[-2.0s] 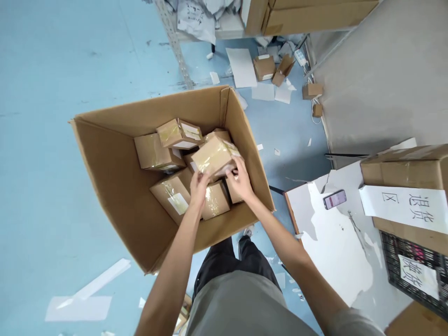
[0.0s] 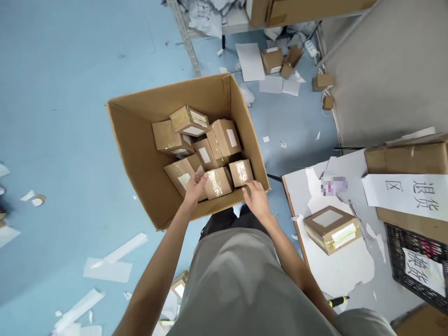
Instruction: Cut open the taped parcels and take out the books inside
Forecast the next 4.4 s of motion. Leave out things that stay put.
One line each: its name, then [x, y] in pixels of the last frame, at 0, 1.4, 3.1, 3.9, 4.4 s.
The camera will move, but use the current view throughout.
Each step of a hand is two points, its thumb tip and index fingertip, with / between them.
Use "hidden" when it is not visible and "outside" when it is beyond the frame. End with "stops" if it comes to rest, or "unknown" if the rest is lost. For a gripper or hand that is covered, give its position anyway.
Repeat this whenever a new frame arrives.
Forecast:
small taped parcel with white labels: [190, 120] [194, 131] [352, 246] [345, 248] [345, 248]
left hand: [208, 174]/[203, 171] [201, 132]/[189, 121] [323, 254]/[321, 245] [203, 189]/[199, 185] [213, 183]/[208, 184]
right hand: [244, 188]/[240, 184] [221, 174]/[216, 173] [358, 257]/[352, 247] [222, 188]/[221, 184] unknown

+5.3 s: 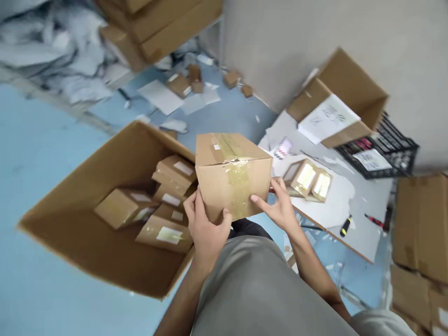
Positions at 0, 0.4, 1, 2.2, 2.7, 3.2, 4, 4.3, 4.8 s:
small oblong taped parcel with white labels: [302, 177] [302, 177] [302, 177] [324, 162] [330, 159] [328, 160] [304, 188] [309, 187] [303, 188]
small taped parcel with white labels: [321, 185] [321, 185] [321, 185] [346, 173] stops
larger cardboard parcel with yellowish tape: [232, 175] [393, 192] [351, 197] [372, 190] [372, 180] [378, 180] stops
left hand: [223, 208]/[206, 185] [332, 211]/[336, 195] [319, 209]/[322, 207] [328, 168]/[317, 163] [334, 166]/[323, 158] [327, 176]/[320, 155] [296, 192]/[290, 179] [302, 183]/[294, 179] [293, 191]/[288, 182]
right hand: [253, 194]/[258, 177] [370, 229]/[386, 222] [343, 224]/[347, 218] [374, 207]/[364, 205] [376, 193]/[365, 191] [374, 197]/[374, 196] [316, 201]/[313, 195] [323, 200]/[314, 197] [313, 201]/[309, 197]

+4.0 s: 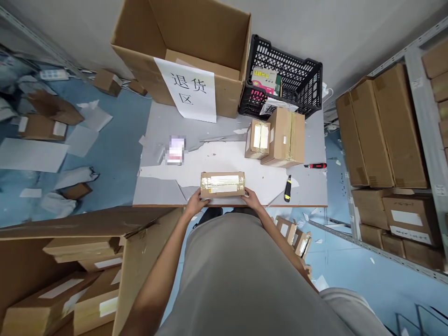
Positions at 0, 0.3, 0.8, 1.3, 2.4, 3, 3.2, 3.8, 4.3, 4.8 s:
left hand: [211, 198]/[204, 183] [206, 189]/[204, 183] [207, 199]/[204, 187] [196, 188]/[196, 185] [201, 197]/[201, 191] [196, 196]/[198, 191] [199, 198]/[200, 192] [198, 187]/[198, 189] [198, 202]/[201, 190] [201, 188]/[200, 190]
right hand: [237, 194]/[236, 186] [239, 193]/[237, 189] [229, 200]/[233, 191] [238, 191]/[236, 193] unknown

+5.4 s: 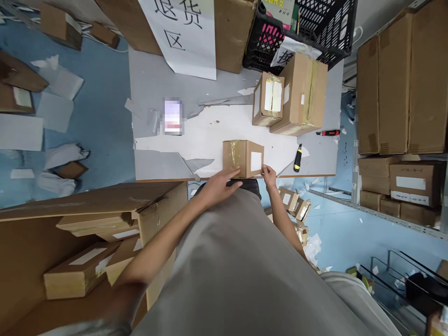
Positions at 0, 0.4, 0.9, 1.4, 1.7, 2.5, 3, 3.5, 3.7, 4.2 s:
small oblong taped parcel with white labels: [243, 159] [244, 159] [220, 156] [204, 153] [218, 154] [232, 162] [251, 169] [231, 163] [216, 162] [213, 165]
left hand: [240, 181]/[241, 169] [241, 183]/[242, 171] [201, 166]/[197, 160] [187, 166]/[183, 161] [201, 166]/[196, 165] [209, 160]/[207, 159] [258, 188]/[258, 174] [211, 166]/[210, 161] [187, 163]/[189, 162] [184, 160]/[187, 159]

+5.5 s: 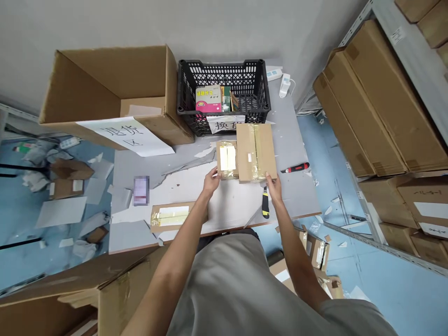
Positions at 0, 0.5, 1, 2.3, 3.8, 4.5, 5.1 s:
small oblong taped parcel with white labels: [175, 217] [175, 217] [181, 216] [176, 223] [180, 220] [189, 219] [197, 220]
black and yellow utility knife: [265, 203] [265, 203] [246, 206] [166, 225] [201, 217] [220, 214] [233, 218]
left hand: [221, 173]/[218, 166] [205, 186]/[200, 178] [162, 213]/[157, 209] [165, 232]/[172, 216] [168, 229]/[171, 214] [175, 218]/[176, 214] [183, 216]/[184, 213]
right hand: [268, 172]/[270, 167] [266, 192]/[271, 191] [244, 206]/[246, 201] [164, 231]/[169, 221] [194, 220]/[196, 220] [213, 216]/[213, 219] [225, 221]/[220, 216]

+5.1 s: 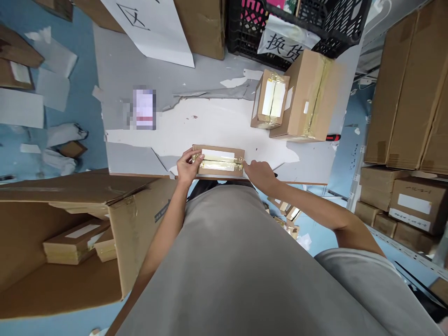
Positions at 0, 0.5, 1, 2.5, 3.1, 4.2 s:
small oblong taped parcel with white labels: [218, 161] [220, 163] [223, 164] [226, 158] [232, 163] [231, 160]
black and yellow utility knife: [261, 170] [261, 172] [268, 176] [261, 167] [259, 164] [215, 168]
left hand: [203, 154]/[200, 151] [207, 155]/[203, 152] [209, 155]/[205, 153] [206, 156]/[202, 154] [215, 172]/[217, 150] [214, 167]/[216, 146]
right hand: [253, 171]/[244, 164] [256, 175]/[249, 170] [261, 175]/[253, 169] [248, 161]/[252, 162] [250, 164]/[252, 163] [219, 180]/[221, 162]

